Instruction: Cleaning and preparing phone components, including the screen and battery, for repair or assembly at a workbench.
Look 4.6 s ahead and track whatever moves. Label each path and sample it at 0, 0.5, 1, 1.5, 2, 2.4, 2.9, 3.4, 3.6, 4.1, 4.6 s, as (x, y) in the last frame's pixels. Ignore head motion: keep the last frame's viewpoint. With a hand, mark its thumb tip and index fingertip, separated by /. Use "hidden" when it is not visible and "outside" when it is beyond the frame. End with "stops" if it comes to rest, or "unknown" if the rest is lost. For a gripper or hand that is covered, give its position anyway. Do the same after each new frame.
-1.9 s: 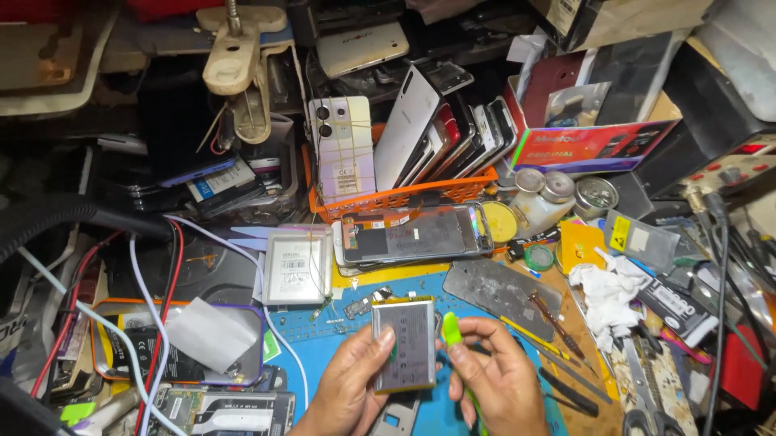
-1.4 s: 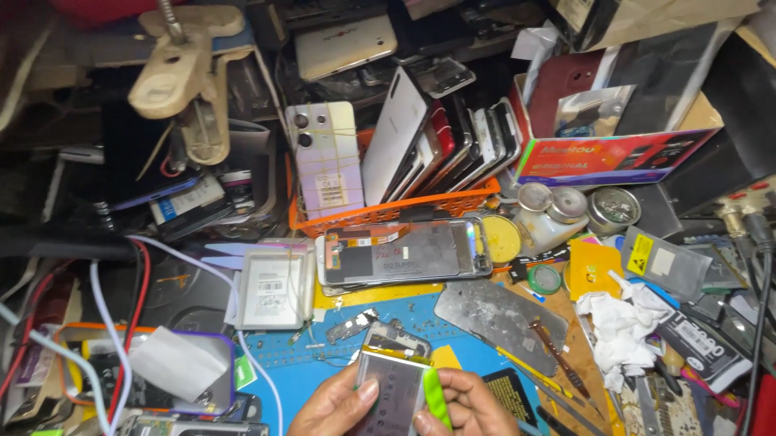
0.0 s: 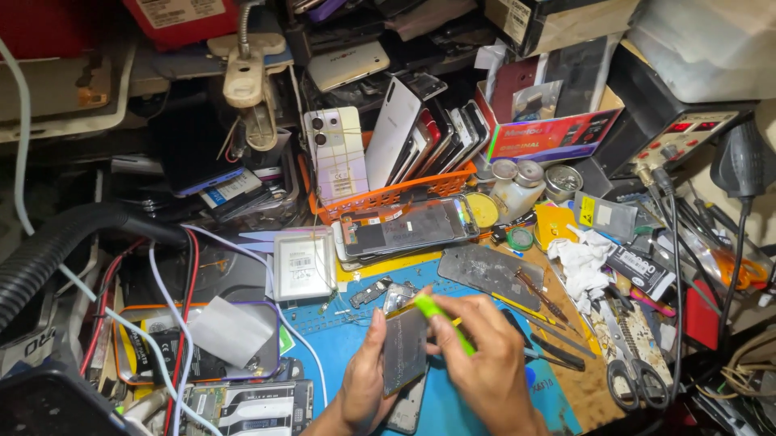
silver phone battery with green tab: (404, 348) (405, 350) (416, 360) (416, 363) (414, 362) (408, 341) (396, 334) (414, 337) (414, 324) (423, 339) (428, 311)
green-handled brush: (449, 327) (437, 338) (458, 333) (465, 353) (469, 360) (455, 356) (435, 361) (475, 372) (447, 379) (485, 347) (488, 324)
left hand: (376, 310)/(430, 298) (374, 312)/(427, 291) (414, 330)/(434, 312) (415, 332)/(430, 332) (419, 330)/(430, 329) (389, 307)/(417, 294) (391, 306)/(417, 301) (387, 312)/(409, 287) (403, 325)/(431, 301) (420, 326)/(436, 324) (411, 315)/(413, 331)
right hand: (433, 323)/(430, 301) (426, 333)/(424, 310) (454, 335)/(444, 318) (456, 356)/(451, 338) (459, 360)/(454, 343) (444, 359)/(437, 337) (439, 367)/(432, 344) (440, 369)/(443, 357) (426, 369)/(430, 353) (450, 348)/(448, 341) (456, 326)/(453, 297)

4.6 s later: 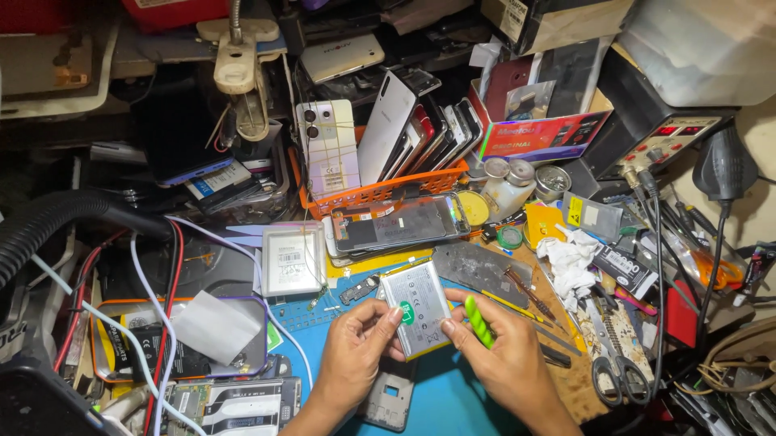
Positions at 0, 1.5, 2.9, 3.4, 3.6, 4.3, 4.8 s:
silver phone battery with green tab: (418, 309) (393, 227) (409, 234) (361, 228) (353, 229) (401, 238) (386, 240)
green-handled brush: (478, 322) (408, 224) (458, 232) (450, 237) (462, 236) (564, 284) (492, 278)
phone frame with shiny metal plate: (396, 225) hidden (431, 224) (412, 230) (424, 223) (508, 248) (447, 250)
small phone board cover with black flap: hidden hidden hidden (392, 201) (389, 198) (506, 234) (445, 240)
left hand: (401, 313)/(403, 329) (357, 273)/(360, 223) (367, 221)/(321, 183) (309, 226)/(275, 196) (303, 227)/(270, 199) (361, 228)/(350, 212) (367, 231)/(345, 211)
right hand: (446, 324)/(444, 295) (400, 254)/(396, 213) (451, 245)/(448, 223) (461, 241)/(450, 236) (475, 239)/(459, 237) (555, 288)/(556, 277) (502, 288)/(491, 274)

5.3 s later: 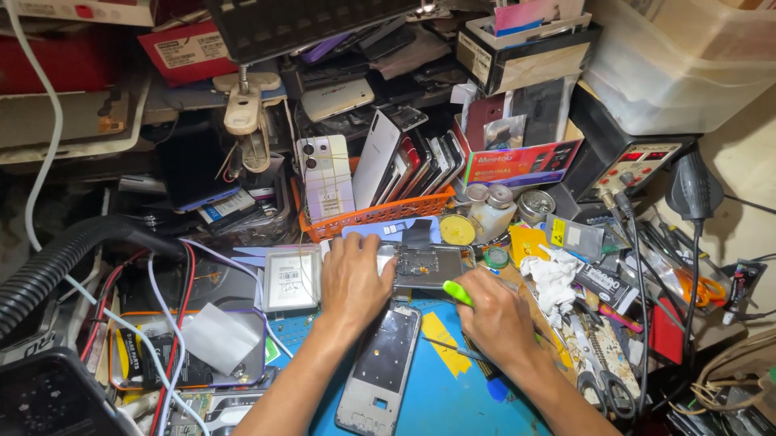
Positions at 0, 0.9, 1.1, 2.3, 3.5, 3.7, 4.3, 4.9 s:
silver phone battery with green tab: (386, 263) (374, 274) stops
green-handled brush: (458, 293) (493, 296) (514, 303) (461, 305) (400, 310) (409, 348) (491, 306) (501, 343)
phone frame with shiny metal plate: (424, 266) (454, 257) (469, 254) (413, 292) (408, 290) (392, 277) (388, 269) (401, 270)
small phone board cover with black flap: (418, 254) (375, 231) (375, 239) stops
left hand: (392, 259)/(374, 245) (360, 228)/(357, 240) (361, 241)/(345, 232) (369, 254)/(438, 258) (360, 257)/(435, 253) (344, 254)/(419, 236) (396, 259)/(409, 240) (357, 241)/(428, 239)
right hand: (472, 301)/(461, 292) (501, 302)/(489, 289) (505, 303)/(504, 292) (489, 347)/(484, 331) (425, 351)/(414, 319) (442, 390)/(427, 358) (509, 341)/(498, 318) (614, 320)/(602, 297)

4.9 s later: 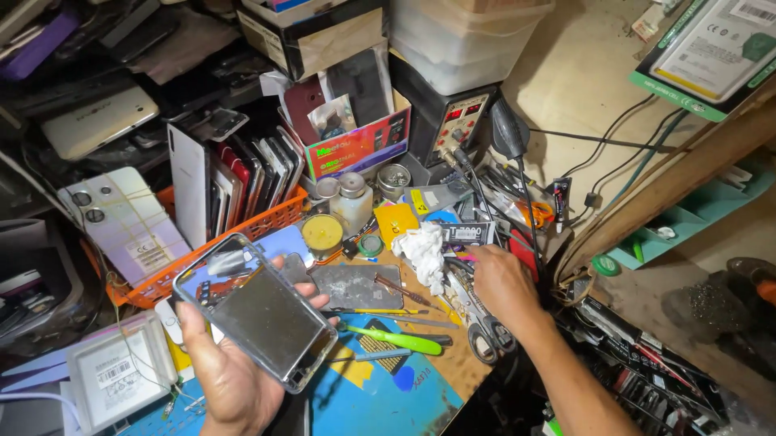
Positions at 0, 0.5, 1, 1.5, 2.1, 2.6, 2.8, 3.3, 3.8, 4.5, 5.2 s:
phone frame with shiny metal plate: (256, 312) (256, 311) (263, 311) (267, 311) (319, 275) (316, 286) (311, 284) (297, 283) (286, 279) (376, 277) (491, 289)
pink and orange toothbrush: (466, 257) (460, 257) (441, 230) (330, 347) (358, 354) (359, 349) (364, 339) (389, 258) (348, 188) (488, 317) (550, 373)
black and white T-8000 glue tube: (464, 234) (464, 234) (448, 234) stops
left hand: (176, 306)/(282, 261) (181, 308)/(285, 263) (197, 324)/(294, 273) (214, 338)/(298, 271) (271, 292)/(348, 254) (269, 303)/(344, 262) (265, 303)/(344, 263) (251, 300)/(324, 254) (237, 289)/(309, 248) (335, 285)/(401, 258) (452, 281)/(519, 279)
right hand: (484, 267)/(470, 249) (466, 255)/(462, 251) (482, 238)/(469, 228) (392, 343)/(373, 324) (406, 367)/(386, 338) (404, 370)/(383, 344) (406, 366)/(388, 344) (435, 271)/(419, 245) (392, 198)/(365, 179) (521, 336)/(502, 313) (558, 404)/(542, 368)

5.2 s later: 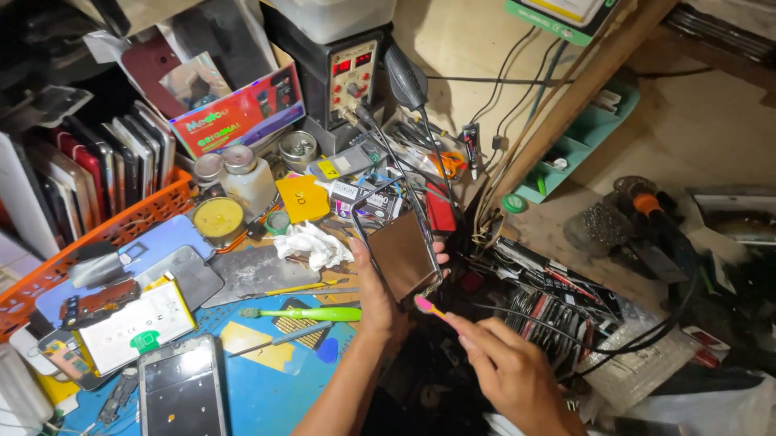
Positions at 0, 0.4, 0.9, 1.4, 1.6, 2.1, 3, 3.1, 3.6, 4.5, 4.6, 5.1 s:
phone frame with shiny metal plate: (396, 243) (410, 245) (408, 246) (412, 249) (408, 247) (414, 247) (413, 251) (414, 252) (428, 259) (430, 257) (416, 251) (425, 256)
pink and orange toothbrush: (439, 314) (472, 297) (478, 282) (479, 297) (459, 309) (483, 295) (471, 304) (463, 315) (498, 264) (444, 304) (452, 328) (468, 324)
left hand: (353, 241)/(425, 228) (371, 242)/(435, 230) (365, 244)/(432, 233) (372, 247)/(435, 234) (368, 246)/(433, 230) (374, 246)/(439, 231) (376, 250)/(438, 236) (375, 250)/(436, 235) (388, 247)/(456, 246) (387, 248)/(462, 255) (376, 245)/(448, 242) (386, 255)/(450, 243)
right hand: (471, 339)/(454, 309) (489, 331)/(475, 302) (501, 316)/(489, 290) (504, 324)/(487, 296) (485, 335)/(467, 305) (503, 325)/(487, 297) (497, 335)/(476, 307) (491, 340)/(471, 313) (525, 297)/(513, 268) (466, 329)/(448, 304) (476, 348)/(457, 323) (496, 350)/(475, 321)

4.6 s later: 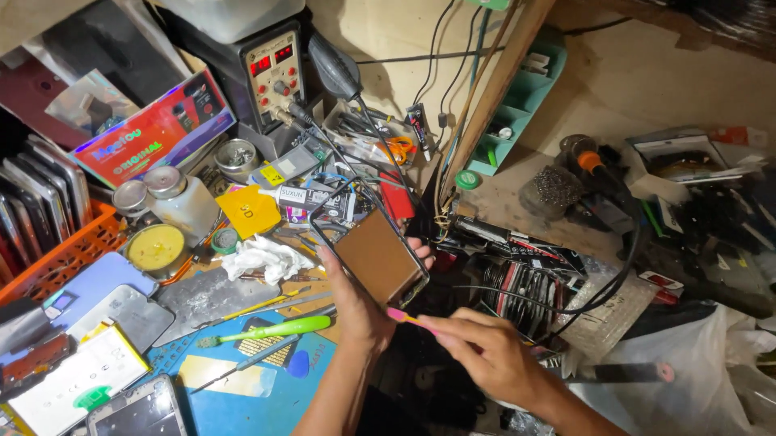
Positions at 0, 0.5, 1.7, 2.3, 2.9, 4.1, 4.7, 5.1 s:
phone frame with shiny metal plate: (370, 248) (380, 251) (102, 364) (116, 374) (76, 385) (122, 364) (126, 373) (114, 377)
pink and orange toothbrush: (415, 321) (431, 312) outside outside (128, 411) outside stops
crumpled white tissue: (267, 259) (267, 259) (267, 259) (267, 259) (267, 259) (173, 408) (203, 364) (257, 292)
left hand: (326, 251)/(402, 232) (338, 258)/(404, 233) outside/(159, 303) (24, 423)/(165, 329) outside/(127, 326) (39, 399)/(181, 325) (42, 398)/(172, 323) (19, 410)/(158, 321)
right hand: (445, 334)/(422, 313) (466, 331)/(441, 307) (326, 360)/(307, 342) (263, 426)/(226, 421) (289, 358)/(270, 346) outside (214, 402)/(211, 395) (266, 335)/(256, 328)

